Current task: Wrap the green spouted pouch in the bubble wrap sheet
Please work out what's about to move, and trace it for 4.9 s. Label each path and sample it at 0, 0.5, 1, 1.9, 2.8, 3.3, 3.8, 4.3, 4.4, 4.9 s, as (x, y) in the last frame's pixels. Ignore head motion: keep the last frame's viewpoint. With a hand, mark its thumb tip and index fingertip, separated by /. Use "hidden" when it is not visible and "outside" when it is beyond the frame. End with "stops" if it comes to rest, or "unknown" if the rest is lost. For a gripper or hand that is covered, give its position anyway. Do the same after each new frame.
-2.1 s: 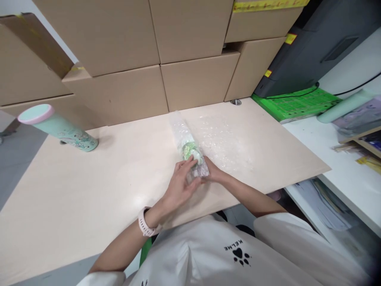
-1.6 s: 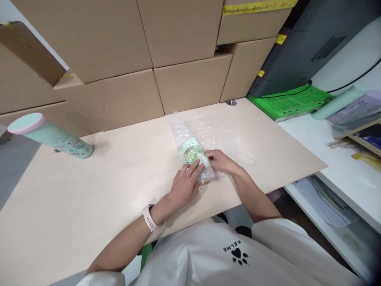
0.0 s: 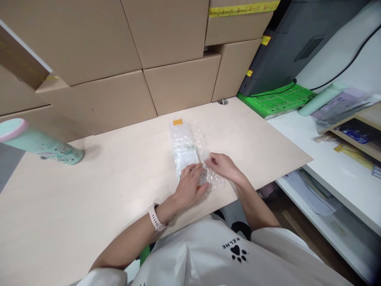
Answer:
green spouted pouch: (186, 160) (185, 161) (169, 179) (174, 164) (170, 160) (172, 162) (168, 163) (170, 163) (160, 171) (166, 171)
clear bubble wrap sheet: (192, 153) (187, 156) (168, 173) (176, 168) (171, 163) (175, 160) (184, 148) (184, 150) (183, 154) (192, 153)
left hand: (206, 184)/(206, 172) (188, 182)/(193, 178) (159, 153)/(171, 147) (168, 157)/(161, 142) (164, 161)/(147, 147) (166, 165)/(156, 154) (157, 166)/(144, 153) (156, 160)/(157, 157) (151, 157)/(162, 159) (153, 168)/(152, 160)
right hand: (204, 161)/(211, 167) (193, 165)/(196, 150) (179, 183)/(177, 170) (171, 164)/(165, 149) (170, 162)/(175, 137) (181, 152)/(178, 149) (205, 134)/(201, 133) (176, 162)/(175, 163) (173, 172)/(162, 168) (182, 168)/(182, 170)

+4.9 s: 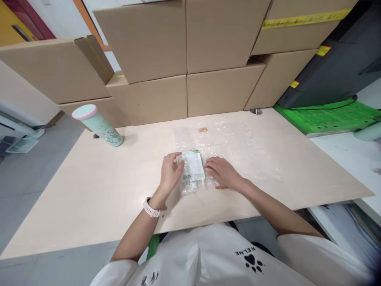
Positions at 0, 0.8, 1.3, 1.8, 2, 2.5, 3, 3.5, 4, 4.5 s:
green spouted pouch: (192, 167) (175, 169) (182, 172) (182, 171) (181, 171) (197, 165) (199, 163) (196, 165) (207, 159) (209, 162)
clear bubble wrap sheet: (220, 155) (225, 156) (229, 155) (228, 155) (229, 155) (235, 154) (227, 149) (226, 152) (228, 154) (230, 155)
left hand: (181, 161)/(181, 154) (167, 158)/(163, 153) (174, 167)/(172, 161) (178, 167)/(174, 168) (177, 167)/(170, 168) (200, 170)/(201, 164) (218, 197)/(225, 191) (189, 174)/(184, 166) (212, 184)/(219, 172) (209, 176)/(209, 163)
right hand: (207, 168)/(206, 170) (192, 188)/(185, 171) (191, 184)/(184, 174) (190, 186)/(184, 169) (192, 183)/(187, 170) (204, 168)/(195, 165) (212, 167)/(209, 162) (204, 176)/(198, 167) (214, 180)/(212, 181) (256, 167)/(264, 161)

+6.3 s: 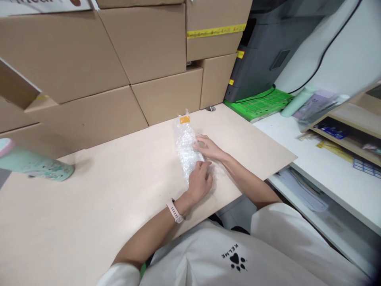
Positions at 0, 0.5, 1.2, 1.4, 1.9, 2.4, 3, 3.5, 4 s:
green spouted pouch: (193, 160) (186, 161) (188, 167) (187, 167) (181, 165) (165, 178) (162, 166) stops
clear bubble wrap sheet: (191, 151) (186, 159) (187, 161) (185, 161) (180, 162) (167, 183) (164, 170) stops
left hand: (208, 175)/(211, 164) (209, 174)/(202, 167) (189, 165)/(195, 153) (187, 166)/(193, 150) (182, 166)/(188, 167) (138, 149)/(156, 150) (159, 165)/(148, 151) (164, 168)/(162, 154) (143, 166)/(141, 162)
right hand: (192, 145)/(193, 146) (192, 142)/(187, 148) (204, 159)/(203, 152) (198, 161)/(194, 160) (187, 170)/(192, 165) (177, 181)/(182, 171) (167, 166)/(163, 152) (168, 167)/(162, 155) (174, 151)/(175, 148)

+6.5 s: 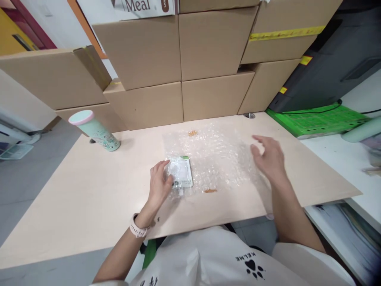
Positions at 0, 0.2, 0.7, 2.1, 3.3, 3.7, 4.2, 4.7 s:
green spouted pouch: (180, 172) (181, 172) (188, 173) (177, 177) (198, 171) (199, 173) (198, 170) (196, 170)
clear bubble wrap sheet: (211, 161) (213, 159) (215, 157) (220, 157) (225, 155) (217, 158) (213, 164) (214, 164)
left hand: (171, 177)/(171, 162) (185, 178)/(185, 167) (170, 180)/(166, 181) (171, 183)/(165, 172) (200, 184)/(203, 175) (201, 183)/(194, 164) (206, 194)/(220, 183) (204, 193)/(218, 187)
right hand: (253, 146)/(249, 137) (206, 169)/(201, 170) (207, 168)/(204, 172) (186, 177)/(182, 173) (209, 175)/(202, 172) (201, 180)/(195, 174) (221, 176)/(216, 177) (217, 174)/(212, 169)

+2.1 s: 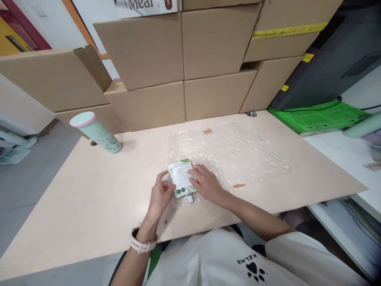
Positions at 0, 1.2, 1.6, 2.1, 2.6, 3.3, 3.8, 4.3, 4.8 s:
green spouted pouch: (182, 178) (203, 172) (205, 174) (203, 171) (201, 171) (201, 172) (227, 172) (229, 174) (225, 172)
clear bubble wrap sheet: (225, 156) (230, 155) (224, 158) (219, 164) (219, 164) (221, 165) (234, 162) (235, 165) (228, 161)
left hand: (176, 185)/(169, 174) (207, 184)/(210, 176) (209, 184)/(201, 165) (213, 194)/(226, 183) (210, 194)/(225, 188) (194, 176)/(189, 167) (231, 190)/(243, 181) (235, 197)/(245, 181) (240, 207)/(248, 181)
right hand: (192, 179)/(187, 174) (215, 175)/(208, 172) (208, 181)/(201, 175) (228, 176)/(223, 178) (223, 174)/(218, 170) (211, 183)/(207, 179) (241, 185)/(233, 185) (247, 179)/(248, 186) (245, 178)/(242, 169)

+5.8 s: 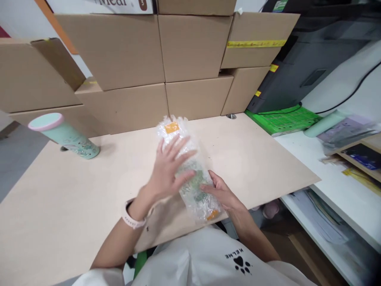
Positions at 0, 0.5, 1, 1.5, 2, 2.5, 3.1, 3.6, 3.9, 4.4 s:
green spouted pouch: (193, 181) (188, 167) (183, 168) (183, 171) (179, 155) (180, 177) (180, 168) (166, 170) (172, 173) (173, 173)
clear bubble wrap sheet: (189, 169) (187, 171) (184, 172) (184, 173) (178, 151) (184, 167) (192, 153) (197, 148) (196, 158) (199, 157)
left hand: (196, 171)/(197, 155) (181, 157)/(179, 150) (184, 165)/(178, 150) (170, 160)/(163, 152) (169, 160)/(160, 154) (175, 162)/(186, 164) (199, 190)/(195, 173) (161, 177)/(159, 159) (163, 178)/(162, 166) (159, 191)/(159, 184)
right hand: (202, 185)/(201, 177) (194, 163)/(197, 161) (184, 168)/(177, 155) (191, 156)/(194, 146) (191, 153)/(190, 146) (184, 163)/(185, 161) (204, 149)/(204, 151) (223, 138)/(225, 140) (230, 140)/(231, 133) (186, 170)/(181, 170)

